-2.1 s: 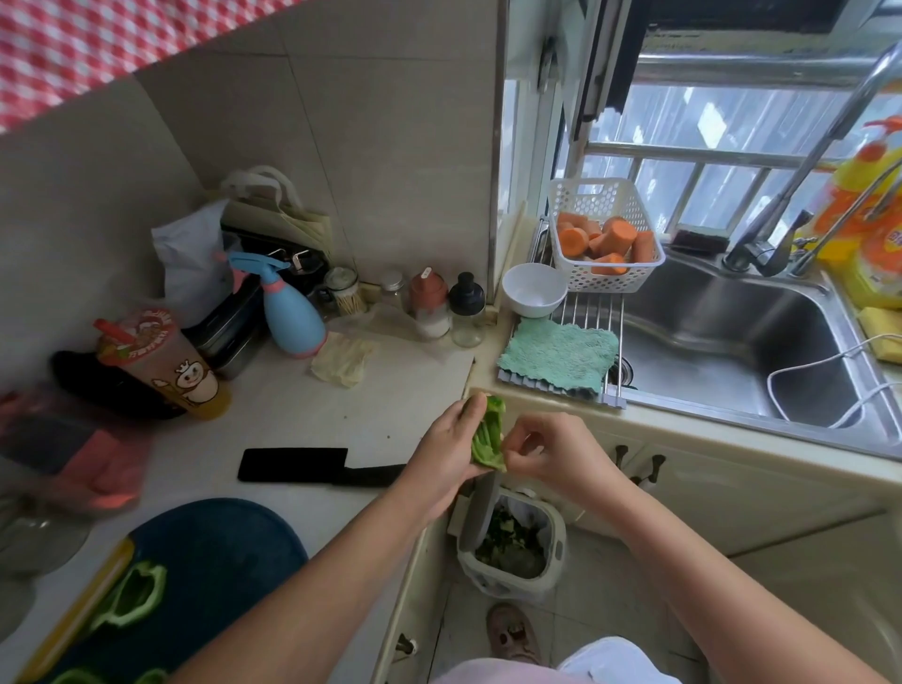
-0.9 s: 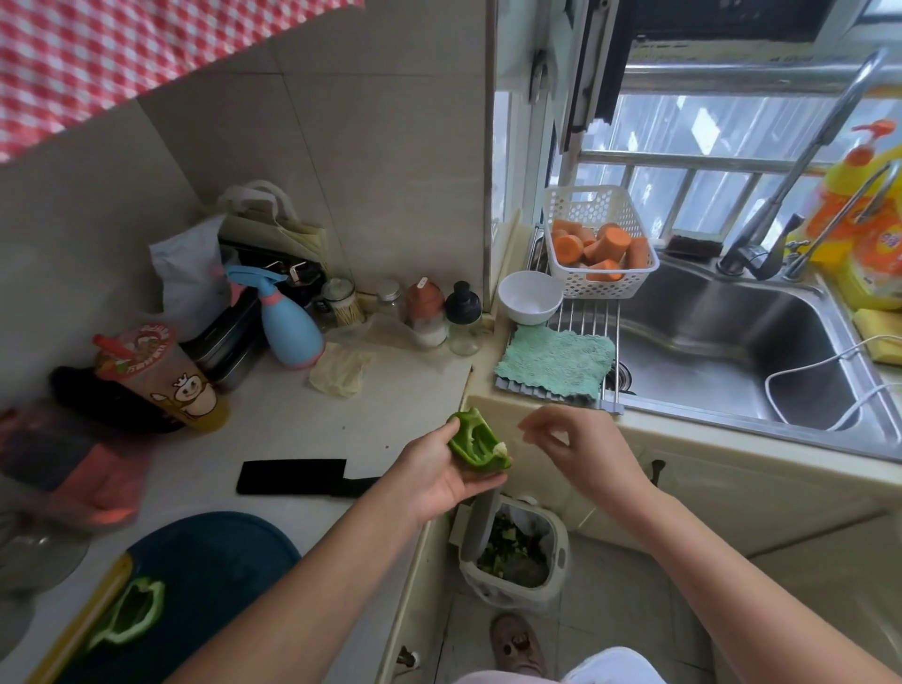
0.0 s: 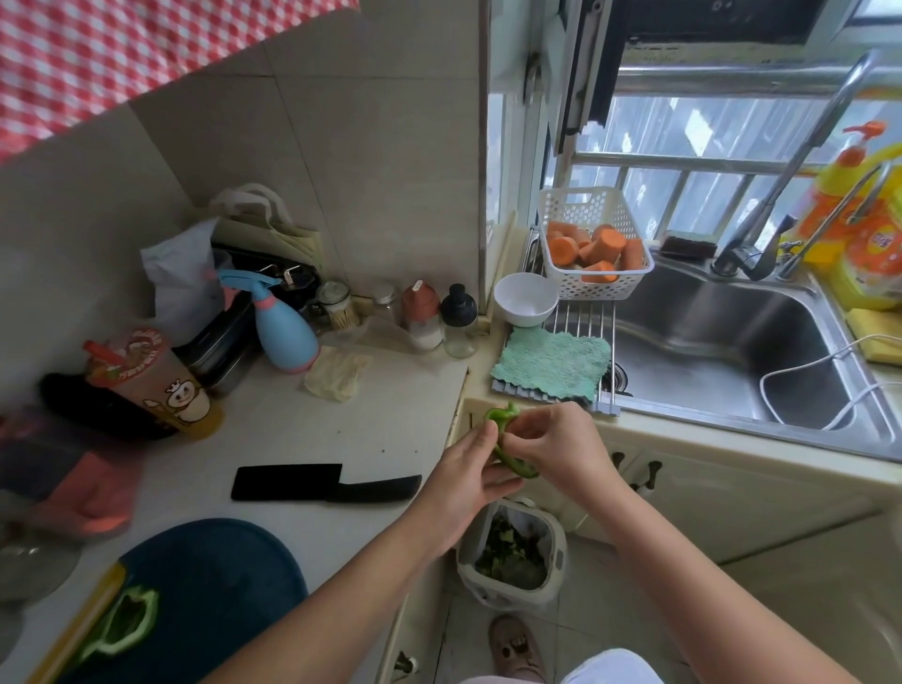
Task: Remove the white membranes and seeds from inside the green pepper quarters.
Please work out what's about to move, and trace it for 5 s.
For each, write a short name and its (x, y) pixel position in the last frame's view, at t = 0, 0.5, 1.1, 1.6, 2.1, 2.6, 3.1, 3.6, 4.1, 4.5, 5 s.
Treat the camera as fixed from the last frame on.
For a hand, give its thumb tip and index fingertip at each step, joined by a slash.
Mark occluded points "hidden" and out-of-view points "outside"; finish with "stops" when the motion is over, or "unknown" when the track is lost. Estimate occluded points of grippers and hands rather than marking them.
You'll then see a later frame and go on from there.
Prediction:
green pepper quarter: (507, 439) (507, 448) (476, 469) (484, 471) (463, 450) (294, 501) (100, 656) (167, 578) (203, 555) (189, 553) (189, 553)
green pepper quarter: outside outside outside outside outside outside outside outside outside outside (231, 508)
left hand: (494, 425)/(521, 421) (492, 430)/(518, 432) (461, 450)/(504, 474) (466, 448)/(493, 453) (459, 436)/(477, 410) (307, 515)/(296, 483) (105, 660)/(105, 635) (130, 598)/(143, 573) outside/(124, 664) outside (230, 503)/(218, 493)
right hand: (500, 436)/(500, 438) (500, 440)/(498, 442) (533, 461)/(542, 463) (542, 454)/(538, 458) (514, 432)/(508, 425) (370, 468)/(358, 461) (171, 609)/(174, 611) (171, 600)/(174, 598) (230, 550)/(236, 545) (248, 521)/(238, 520) (239, 537)/(246, 488)

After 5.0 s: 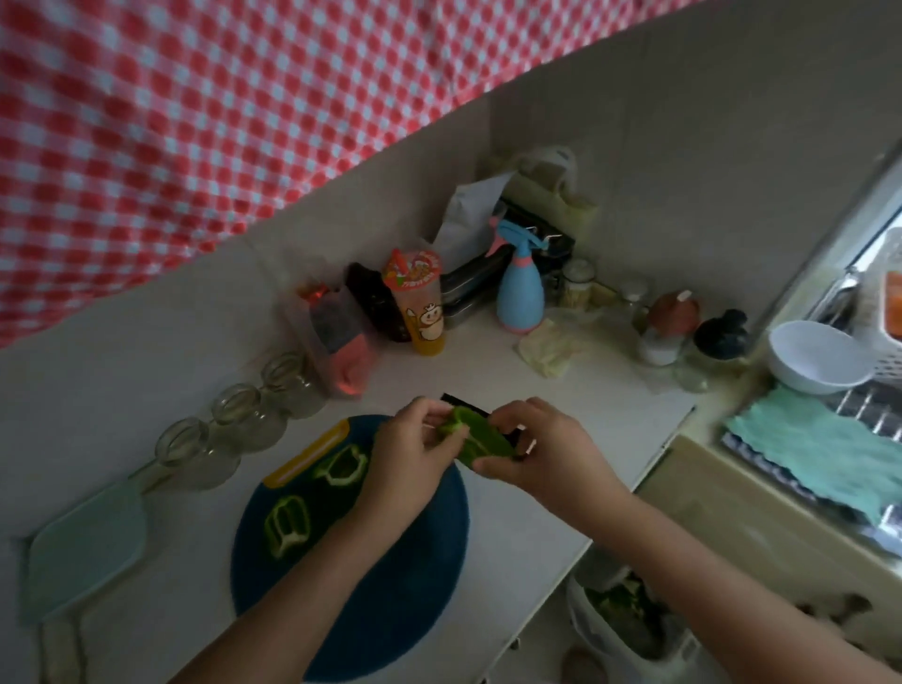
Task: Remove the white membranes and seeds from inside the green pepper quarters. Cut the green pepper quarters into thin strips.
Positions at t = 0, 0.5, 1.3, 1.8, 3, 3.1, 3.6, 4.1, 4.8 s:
green pepper quarter: (476, 437) (593, 446) (466, 489) (382, 553) (379, 550) (380, 551) (379, 571) (383, 567) (380, 545)
black kitchen knife: (465, 405) (465, 405) (465, 405) (497, 439) (418, 553) (417, 554) (399, 572) (403, 567) (402, 557)
left hand: (464, 429)/(459, 416) (579, 431)/(588, 408) (458, 482)/(456, 471) (389, 567)/(379, 531) (390, 554)/(370, 530) (400, 562)/(381, 539) (399, 576)/(374, 557) (405, 577)/(369, 569) (397, 567)/(379, 571)
right hand: (470, 463)/(482, 424) (592, 497)/(585, 468) (547, 491)/(545, 480) (514, 452)/(511, 431) (436, 572)/(440, 554) (435, 570)/(437, 551) (429, 606)/(431, 586) (461, 608)/(427, 559) (450, 595)/(422, 558)

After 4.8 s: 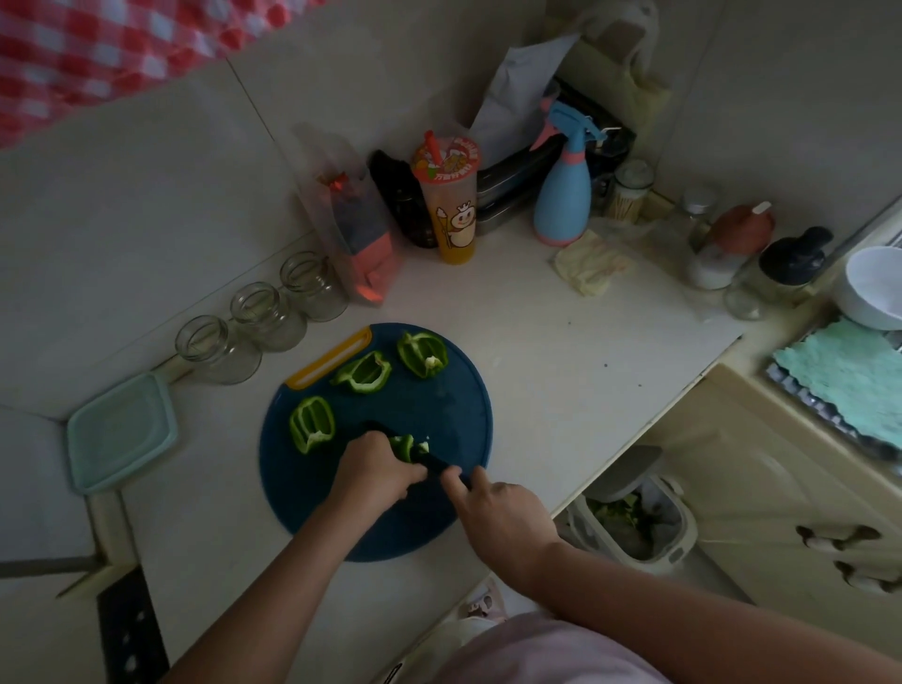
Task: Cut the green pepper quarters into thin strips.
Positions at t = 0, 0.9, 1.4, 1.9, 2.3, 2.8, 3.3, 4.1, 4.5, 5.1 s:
green pepper quarter: (407, 450) (406, 444) (398, 471) (402, 468) (401, 468) (398, 469) (393, 477) stops
black kitchen knife: (430, 463) (422, 453) (432, 465) (435, 477) (428, 472) (427, 468) (406, 453) (419, 480) (416, 475) (413, 467)
left hand: (422, 471)/(404, 473) (417, 468)/(405, 468) (418, 483)/(394, 464) (420, 478)/(396, 467) (418, 478)/(392, 475) (419, 479)/(396, 471) (415, 487)/(395, 464) (414, 491)/(392, 480) (415, 491)/(389, 485) (413, 485)/(389, 467)
right hand: (475, 499)/(447, 464) (462, 485)/(440, 459) (466, 493)/(461, 481) (468, 509)/(458, 486) (472, 507)/(448, 472) (472, 509)/(448, 479) (443, 489)/(435, 465) (461, 512)/(447, 489) (462, 510)/(442, 482) (461, 504)/(438, 476)

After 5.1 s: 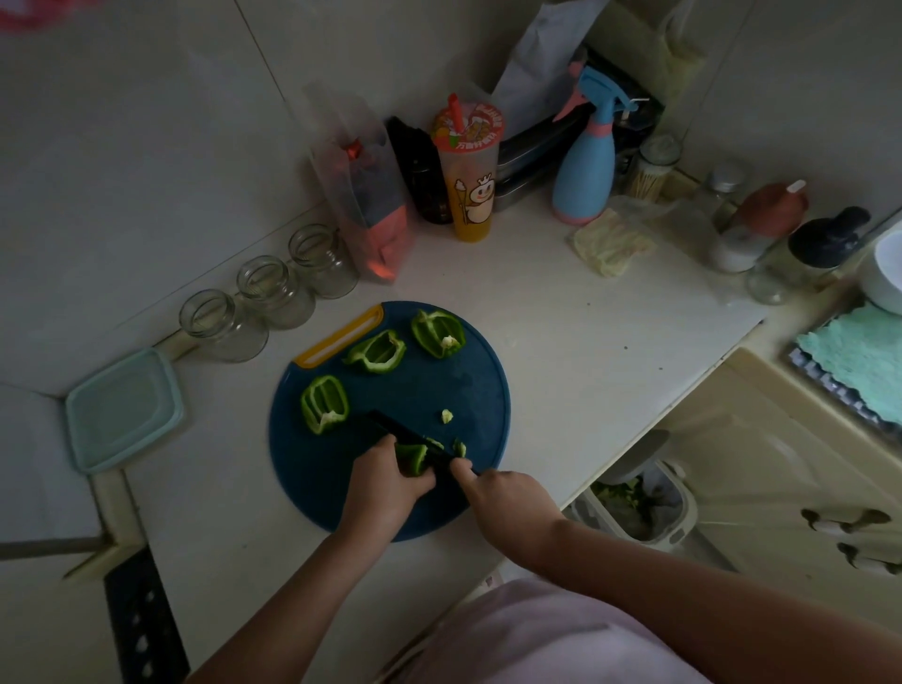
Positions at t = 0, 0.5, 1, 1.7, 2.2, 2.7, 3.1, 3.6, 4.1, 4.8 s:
black kitchen knife: (433, 448) (444, 430) (446, 467) (435, 457) (442, 427) (436, 468) (436, 465) (420, 451) (445, 438) (441, 455)
left hand: (432, 467)/(406, 449) (430, 478)/(407, 442) (433, 477)/(404, 454) (436, 475)/(406, 450) (436, 482)/(407, 449) (445, 476)/(405, 452) (445, 475)/(402, 451) (452, 468)/(400, 449) (445, 466)/(416, 441) (450, 468)/(407, 425)
right hand: (481, 487)/(457, 458) (466, 456)/(471, 450) (479, 498)/(466, 475) (487, 496)/(453, 455) (470, 463)/(465, 447) (481, 498)/(462, 482) (484, 501)/(464, 480) (468, 488)/(445, 465) (470, 474)/(468, 463) (491, 488)/(469, 467)

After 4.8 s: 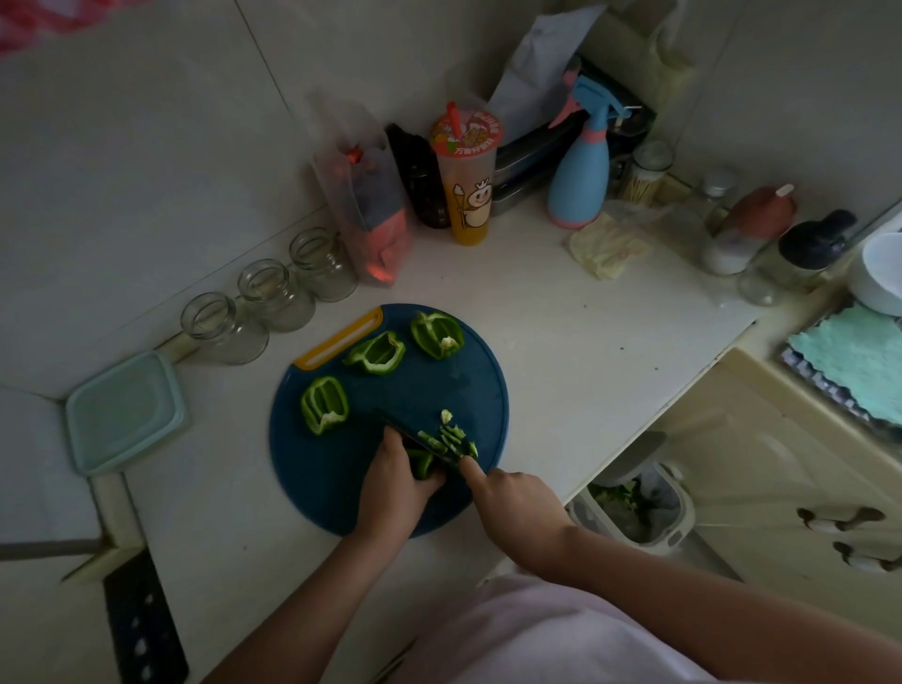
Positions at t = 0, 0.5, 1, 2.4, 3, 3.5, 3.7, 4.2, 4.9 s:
black kitchen knife: (441, 454) (424, 446) (414, 425) (448, 460) (441, 451) (431, 433) (437, 432) (435, 452) (430, 454)
left hand: (449, 468)/(407, 425) (450, 463)/(404, 440) (448, 475)/(417, 451) (443, 473)/(411, 446) (442, 474)/(407, 443) (440, 479)/(413, 453) (443, 478)/(415, 458) (440, 481)/(411, 460) (440, 483)/(407, 462)
right hand: (490, 487)/(468, 466) (475, 480)/(452, 455) (453, 464)/(437, 437) (492, 488)/(474, 469) (486, 490)/(464, 467) (457, 460)/(453, 447) (460, 460)/(463, 455) (473, 486)/(464, 472) (474, 490)/(454, 468)

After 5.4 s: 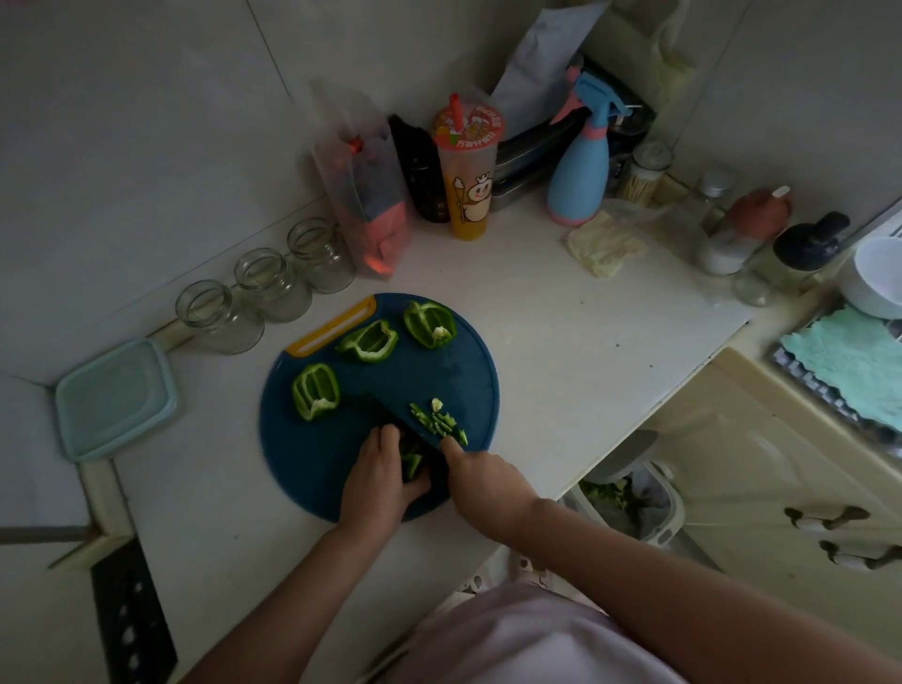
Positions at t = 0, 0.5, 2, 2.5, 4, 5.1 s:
black kitchen knife: (424, 434) (414, 424) (416, 440) (400, 420) (423, 443) (428, 428)
right hand: (455, 469)/(446, 454) (441, 453)/(440, 437) (454, 475)/(443, 460) (424, 454)/(421, 436) (450, 466)/(448, 456) (448, 453)/(456, 452)

